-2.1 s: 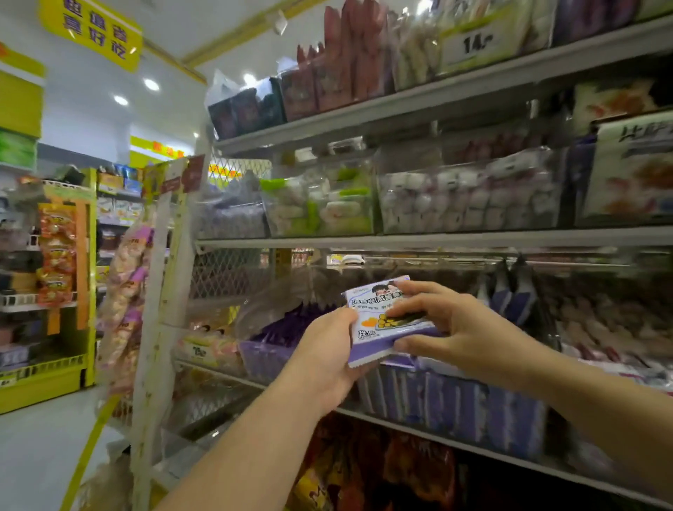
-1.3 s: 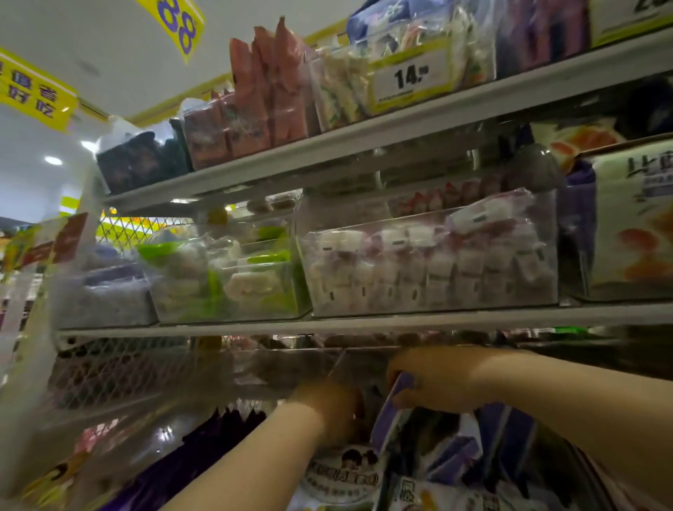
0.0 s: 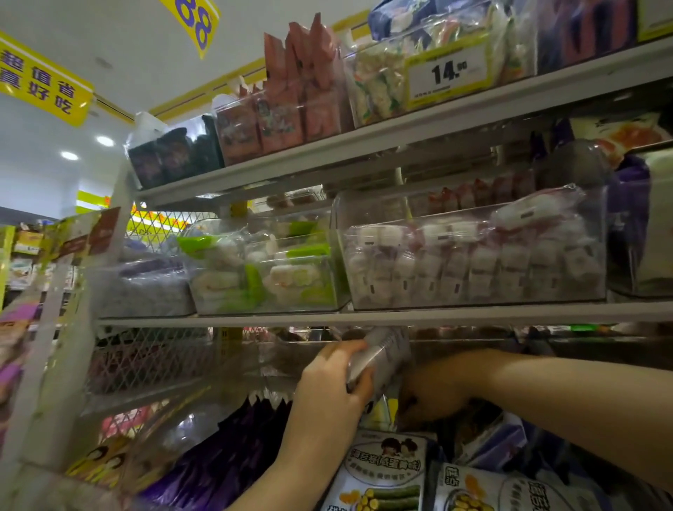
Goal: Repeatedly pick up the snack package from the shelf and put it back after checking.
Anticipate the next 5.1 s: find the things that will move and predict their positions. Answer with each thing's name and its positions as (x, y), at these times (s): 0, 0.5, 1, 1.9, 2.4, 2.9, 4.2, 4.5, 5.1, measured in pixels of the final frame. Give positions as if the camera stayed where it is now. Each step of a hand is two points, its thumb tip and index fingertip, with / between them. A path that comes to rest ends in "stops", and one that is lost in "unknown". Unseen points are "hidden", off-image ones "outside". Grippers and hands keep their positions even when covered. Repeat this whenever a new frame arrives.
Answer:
white and purple seaweed roll packet: (376, 358) (391, 364) (323, 468) outside outside outside outside outside outside
left hand: (369, 361)/(372, 332) (380, 375)/(383, 340) (294, 478)/(263, 415) outside outside outside outside outside outside
right hand: (396, 420)/(399, 414) (426, 383)/(425, 388) (374, 425)/(388, 368) outside outside outside outside outside outside

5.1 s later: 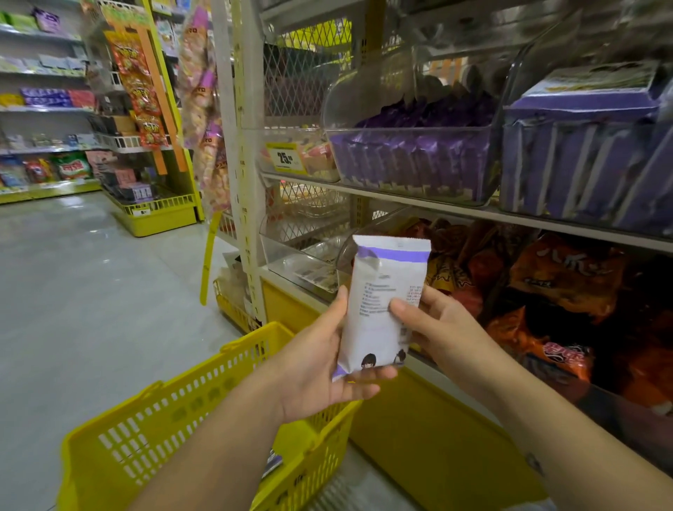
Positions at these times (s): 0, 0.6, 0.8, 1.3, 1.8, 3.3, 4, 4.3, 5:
white and purple seaweed roll packet: (381, 306) (388, 322) (387, 328) (387, 338) (398, 325) outside (611, 30) outside (605, 57)
white and purple seaweed roll packet: (587, 91) (587, 91) (587, 91) (587, 91) (587, 91) (612, 85) (613, 40) outside outside
left hand: (352, 290)/(399, 317) (389, 324)/(392, 282) (380, 346)/(380, 279) (354, 304)/(361, 307) (403, 360)/(393, 285) (652, 122)/(648, 62) (589, 87)/(622, 71) outside (588, 9)/outside
right hand: (389, 306)/(377, 285) (386, 301)/(372, 278) (383, 307)/(368, 274) (380, 313)/(355, 287) (391, 294)/(373, 278) outside (626, 17)/(610, 16) outside/(649, 7) (645, 8)/(621, 13)

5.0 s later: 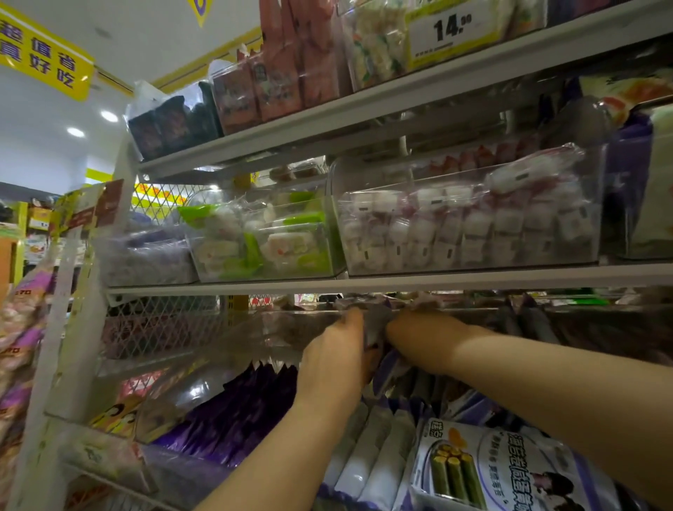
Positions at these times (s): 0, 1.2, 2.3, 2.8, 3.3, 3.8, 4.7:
white and purple seaweed roll packet: (505, 472) (505, 472) (529, 483) (425, 421) (418, 368) (448, 356) (449, 351)
white and purple seaweed roll packet: (470, 404) (470, 404) (491, 388) (486, 385) (471, 380) (481, 369) (484, 361)
left hand: (364, 341)/(357, 318) (398, 372)/(400, 359) outside/(520, 439) (438, 468)/(427, 399) (427, 330)/(430, 340) (480, 403)/(466, 310) (467, 381)/(467, 311)
right hand: (401, 341)/(391, 334) (440, 355)/(460, 374) (470, 404)/(455, 376) (472, 366)/(456, 359) (469, 371)/(452, 352) (497, 398)/(481, 312) (493, 375)/(463, 306)

